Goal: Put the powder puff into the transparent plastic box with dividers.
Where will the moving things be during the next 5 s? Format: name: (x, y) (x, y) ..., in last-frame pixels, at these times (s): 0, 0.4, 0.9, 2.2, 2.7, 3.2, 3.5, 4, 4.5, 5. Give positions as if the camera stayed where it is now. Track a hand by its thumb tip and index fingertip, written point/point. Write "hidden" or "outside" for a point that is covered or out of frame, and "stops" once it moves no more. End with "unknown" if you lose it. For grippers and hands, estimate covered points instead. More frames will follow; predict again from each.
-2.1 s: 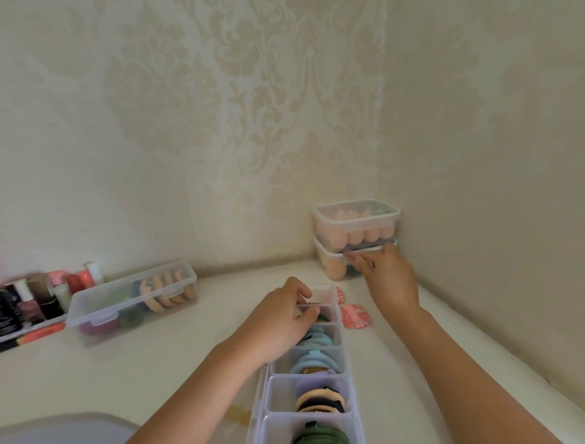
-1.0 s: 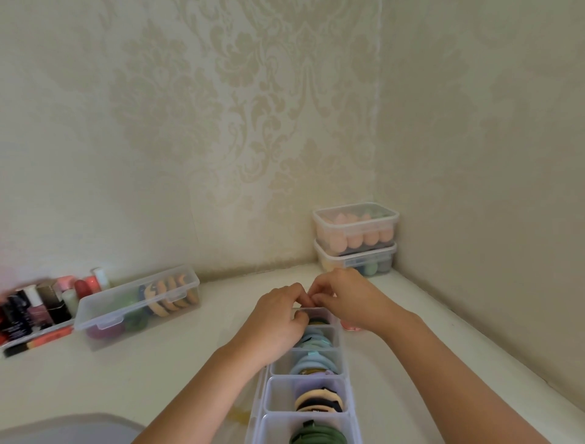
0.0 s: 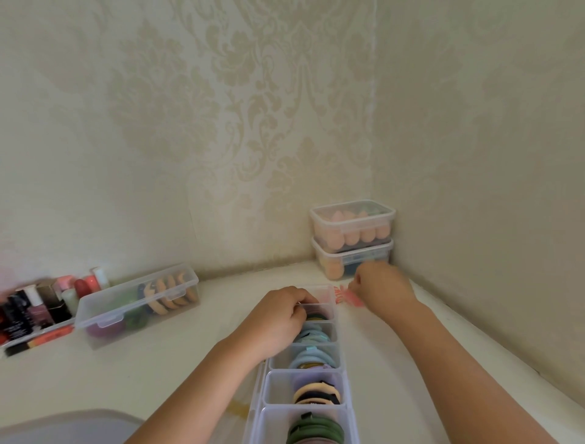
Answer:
pink and white marbled powder puff: (354, 297) (317, 295) hidden hidden hidden hidden hidden hidden hidden hidden
pink and white marbled powder puff: (338, 295) hidden hidden (348, 265) (315, 279) (314, 290) (316, 293) hidden hidden hidden
left hand: (298, 305)/(319, 302) (295, 306)/(325, 299) (299, 302)/(314, 288) (302, 309)/(319, 305) (301, 310)/(320, 308) (303, 310)/(325, 307) (305, 308)/(323, 303) (303, 301)/(320, 300) (304, 307)/(319, 303) (306, 302)/(319, 298)
right hand: (353, 281)/(361, 291) (315, 277)/(306, 275) (315, 295)/(307, 297) (351, 270)/(340, 255) (323, 271)/(312, 259) (306, 281)/(318, 276) (320, 278)/(321, 278) (326, 281)/(324, 281) (318, 295)/(319, 291) (359, 315)/(365, 301)

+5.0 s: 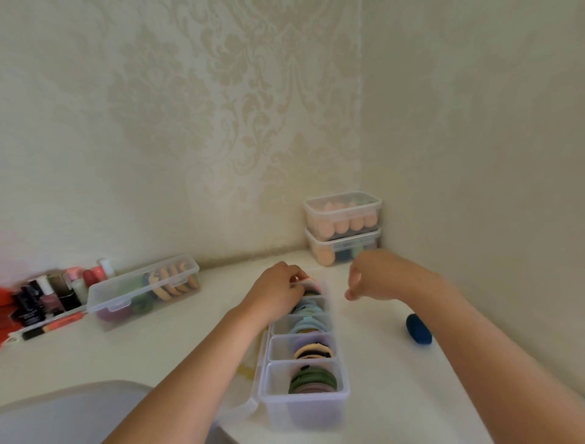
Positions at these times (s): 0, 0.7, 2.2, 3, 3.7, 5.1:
dark blue powder puff: (419, 329) (321, 293) (301, 342) (282, 351) (283, 351) hidden
clear divided box with yellow handle: (304, 341) (304, 341) (304, 341) (307, 350) (307, 339) (262, 321)
left hand: (298, 284)/(310, 281) (259, 307)/(259, 286) (212, 319)/(218, 298) (216, 303)/(223, 297) (294, 269)/(301, 246) (257, 339)/(265, 278)
right hand: (345, 293)/(352, 281) (308, 307)/(301, 293) (302, 331)/(286, 337) (280, 347)/(275, 348) (340, 301)/(326, 267) (305, 288)/(314, 278)

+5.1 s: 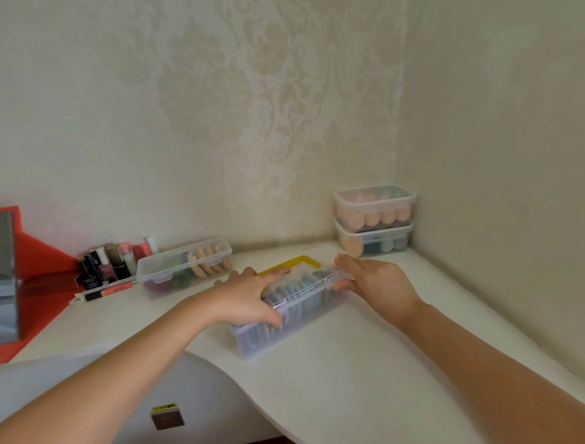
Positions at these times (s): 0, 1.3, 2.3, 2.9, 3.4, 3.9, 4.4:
clear divided box with yellow handle: (288, 304) (289, 239) (290, 244) stops
clear latched box of beige puffs and sponges: (185, 267) (185, 267) (185, 265) (191, 266) (279, 220) (297, 213) (294, 212)
left hand: (283, 320)/(293, 265) (271, 247)/(282, 224) (204, 289)/(194, 248) (214, 272)/(189, 242) (294, 235)/(275, 212) (307, 225)/(300, 200) (299, 221)/(299, 215)
right hand: (331, 277)/(340, 268) (338, 264)/(335, 266) stops

